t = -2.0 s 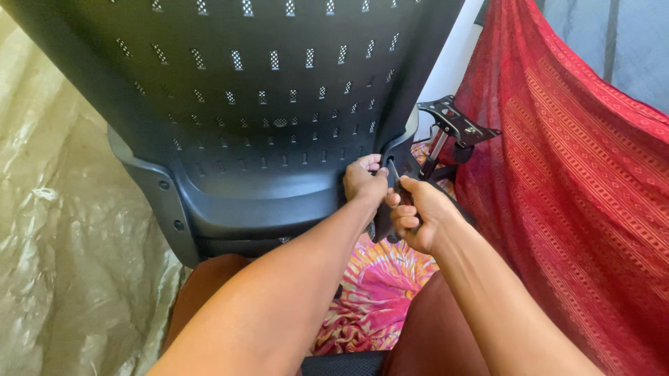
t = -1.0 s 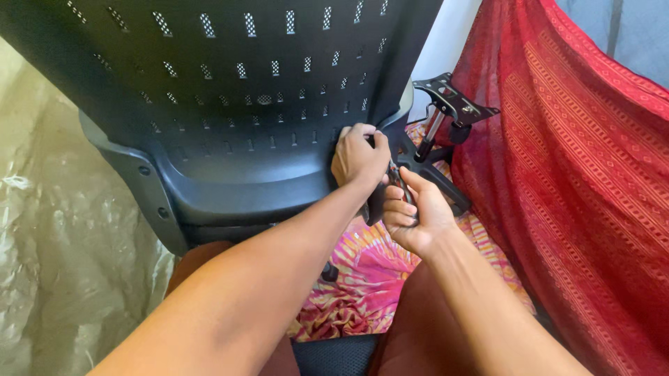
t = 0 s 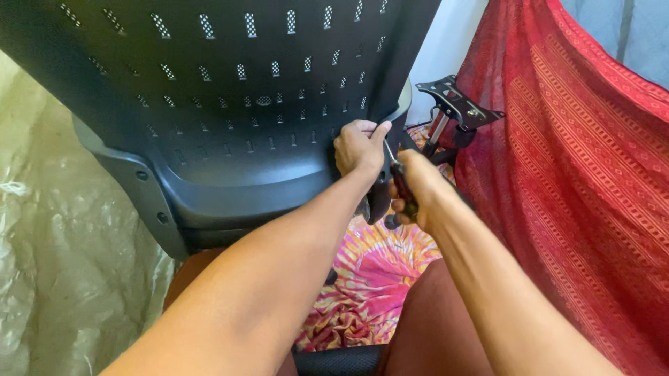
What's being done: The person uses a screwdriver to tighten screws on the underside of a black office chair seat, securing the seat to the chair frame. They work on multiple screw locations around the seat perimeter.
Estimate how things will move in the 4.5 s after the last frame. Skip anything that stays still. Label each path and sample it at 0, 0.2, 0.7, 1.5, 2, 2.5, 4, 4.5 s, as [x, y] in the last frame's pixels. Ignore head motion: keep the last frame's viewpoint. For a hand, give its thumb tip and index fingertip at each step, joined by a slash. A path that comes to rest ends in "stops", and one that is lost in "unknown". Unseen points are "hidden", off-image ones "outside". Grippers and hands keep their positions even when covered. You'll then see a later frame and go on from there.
screwdriver with black and red handle: [399, 178] [401, 181] [394, 164] [399, 177] [392, 168] [420, 188] [403, 181] [378, 206]
black office chair with perforated backrest: [263, 110] [263, 107] [259, 107] [261, 107] [258, 109] [243, 102] [243, 115] [247, 105]
left hand: [387, 124]/[374, 129] [387, 124]/[374, 130] [383, 123]/[371, 127] [383, 124]/[373, 129] [382, 126]/[371, 130] [371, 133]/[358, 143] [364, 173]/[347, 168] [385, 177]/[349, 157]
right hand: [395, 154]/[390, 178] [402, 164]/[390, 176] [389, 167]/[396, 188] [398, 155]/[391, 172] [385, 171]/[391, 199] [392, 184]/[400, 206] [384, 186]/[387, 178] [368, 204]/[370, 215]

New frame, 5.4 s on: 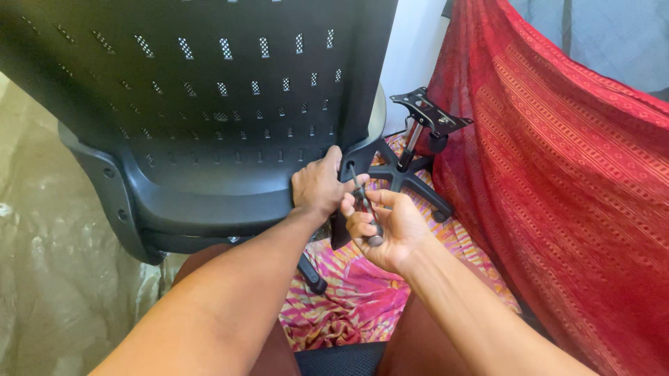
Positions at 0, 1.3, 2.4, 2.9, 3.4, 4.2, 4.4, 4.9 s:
screwdriver with black and red handle: [366, 206] [363, 186] [374, 194] [372, 181] [378, 178] [388, 139] [392, 129] [386, 138]
black office chair with perforated backrest: [230, 123] [228, 124] [226, 124] [234, 124] [231, 126] [243, 128] [251, 123] [249, 126]
left hand: [368, 179]/[336, 167] [363, 167]/[339, 159] [359, 166]/[334, 150] [366, 153]/[339, 141] [364, 154]/[338, 143] [251, 164]/[250, 180] [94, 163]/[78, 178] [114, 155]/[124, 192]
right hand: [372, 192]/[358, 195] [360, 173]/[364, 208] [375, 179]/[364, 194] [376, 169]/[366, 182] [377, 186]/[390, 179] [373, 109]/[380, 133] [373, 109]/[379, 128] [370, 110]/[381, 140]

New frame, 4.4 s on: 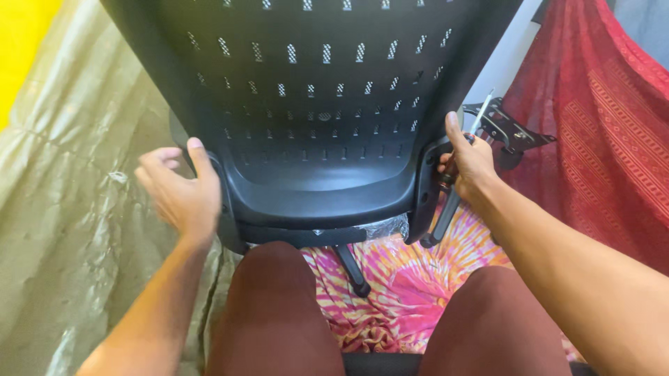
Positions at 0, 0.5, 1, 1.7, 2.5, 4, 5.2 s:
screwdriver with black and red handle: [467, 141] [459, 150] [466, 142] [405, 198] [351, 282] [357, 276] [351, 275]
black office chair with perforated backrest: [324, 121] [324, 124] [328, 121] [346, 119] [347, 130] [345, 128] [344, 121]
left hand: [194, 146]/[178, 158] [201, 139]/[203, 174] [202, 140]/[207, 170] [227, 165]/[236, 192] [291, 210]/[290, 232] [300, 208]/[302, 219] [289, 204]/[290, 218]
right hand: [451, 119]/[451, 139] [447, 119]/[452, 150] [449, 117]/[456, 150] [393, 202]/[401, 185] [346, 272]/[343, 278] [350, 260]/[343, 273] [346, 275]/[349, 275]

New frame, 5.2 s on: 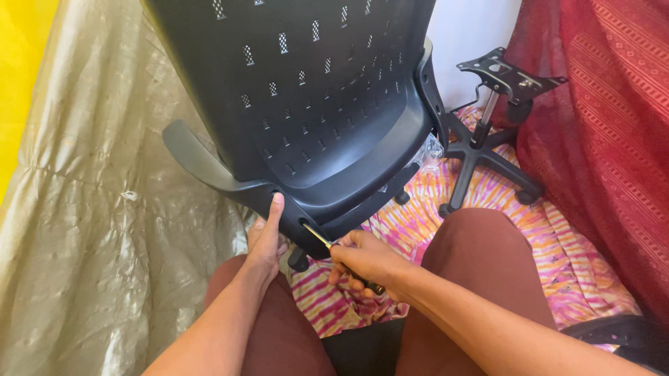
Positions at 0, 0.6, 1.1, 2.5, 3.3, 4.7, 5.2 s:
screwdriver with black and red handle: [340, 256] [342, 245] [330, 241] [328, 247] [338, 249] [345, 248] [346, 241]
left hand: [275, 198]/[282, 212] [274, 197]/[285, 209] [279, 196]/[286, 203] stops
right hand: [334, 256]/[339, 256] [335, 231]/[325, 245] [329, 248]/[329, 237] [315, 246]/[332, 251] [329, 229]/[324, 252] [343, 237]/[341, 248] [341, 227]/[335, 243]

